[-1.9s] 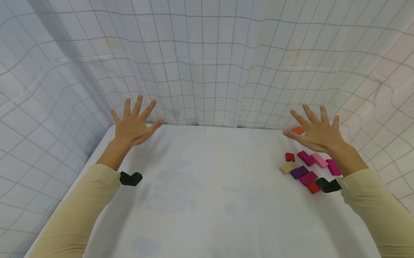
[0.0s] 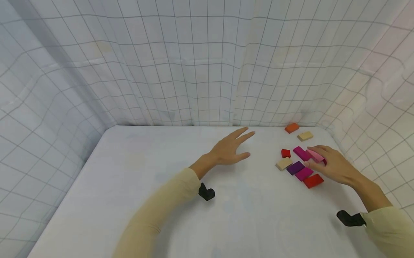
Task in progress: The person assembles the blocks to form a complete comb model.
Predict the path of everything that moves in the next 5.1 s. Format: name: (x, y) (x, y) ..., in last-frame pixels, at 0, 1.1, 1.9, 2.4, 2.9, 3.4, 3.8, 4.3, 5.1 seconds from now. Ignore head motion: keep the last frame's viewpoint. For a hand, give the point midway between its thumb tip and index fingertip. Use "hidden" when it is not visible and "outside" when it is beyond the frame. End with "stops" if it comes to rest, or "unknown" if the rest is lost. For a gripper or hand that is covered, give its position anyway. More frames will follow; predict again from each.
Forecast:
purple block: (295, 168) (296, 167) (300, 165) (285, 149) (246, 136) (228, 135) (221, 141) (220, 140) (220, 138)
beige wooden block: (284, 163) (283, 166) (281, 168) (256, 158) (217, 152) (214, 160) (215, 160) (220, 158) (220, 150)
left hand: (245, 143) (270, 167) (272, 167) (248, 158) (210, 153) (207, 161) (208, 160) (212, 158) (214, 150)
right hand: (300, 156) (289, 168) (291, 165) (277, 149) (240, 136) (221, 136) (215, 138) (216, 137) (216, 134)

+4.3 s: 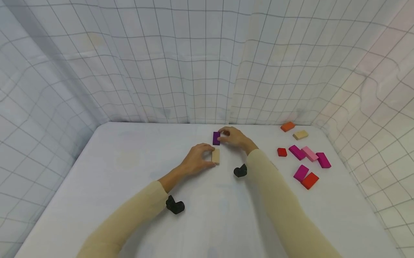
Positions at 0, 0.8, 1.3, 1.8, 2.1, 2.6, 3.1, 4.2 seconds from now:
beige wooden block: (216, 156) (216, 148) stops
left hand: (208, 156) (210, 149) (210, 149) (208, 142) stops
right hand: (212, 135) (212, 133) (212, 131) (220, 128) (226, 127) (237, 124) (250, 123) (286, 139)

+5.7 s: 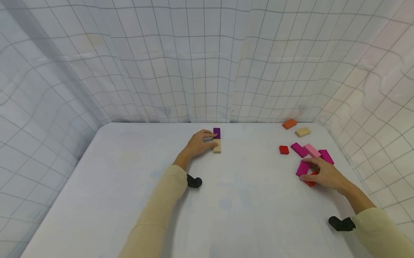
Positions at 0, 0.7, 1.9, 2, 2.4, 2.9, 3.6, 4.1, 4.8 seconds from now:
magenta block: (303, 168) (288, 158) (235, 158) (231, 159) (223, 162) (221, 162) (217, 160) stops
right hand: (294, 169) (281, 158) (228, 157) (224, 158) (216, 161) (217, 163) (212, 161) (212, 160) (238, 153)

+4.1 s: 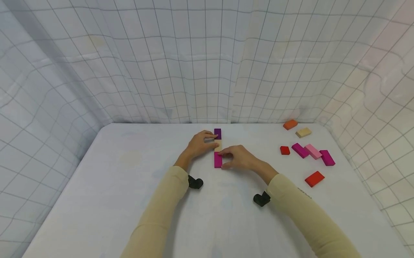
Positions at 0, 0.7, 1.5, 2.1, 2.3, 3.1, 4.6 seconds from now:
small red square block: (285, 150) (285, 150) (285, 150) (284, 150) (284, 150) (268, 150) (221, 172)
right hand: (213, 160) (239, 154) (274, 145) (279, 151) (279, 151) (264, 150) (216, 173)

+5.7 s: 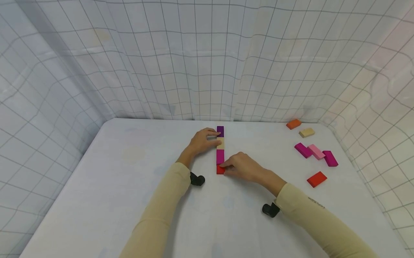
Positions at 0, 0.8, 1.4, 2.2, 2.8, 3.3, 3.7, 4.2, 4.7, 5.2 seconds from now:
magenta block: (303, 150) (303, 150) (303, 150) (303, 150) (302, 150) (303, 150) (301, 148) (286, 145) (270, 152) (249, 162)
right hand: (216, 171) (217, 169) (234, 161) (278, 144) (295, 151) (296, 151) (293, 149) (277, 146) (261, 152) (240, 163)

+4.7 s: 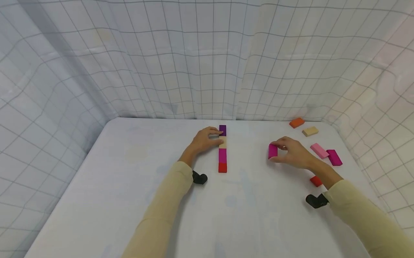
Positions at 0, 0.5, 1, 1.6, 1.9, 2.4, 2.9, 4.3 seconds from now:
magenta block: (273, 151) (252, 162) (233, 175) (226, 181) stops
right hand: (264, 151) (243, 163) (223, 177) (218, 183) (220, 185) (218, 184) (218, 184) (279, 163)

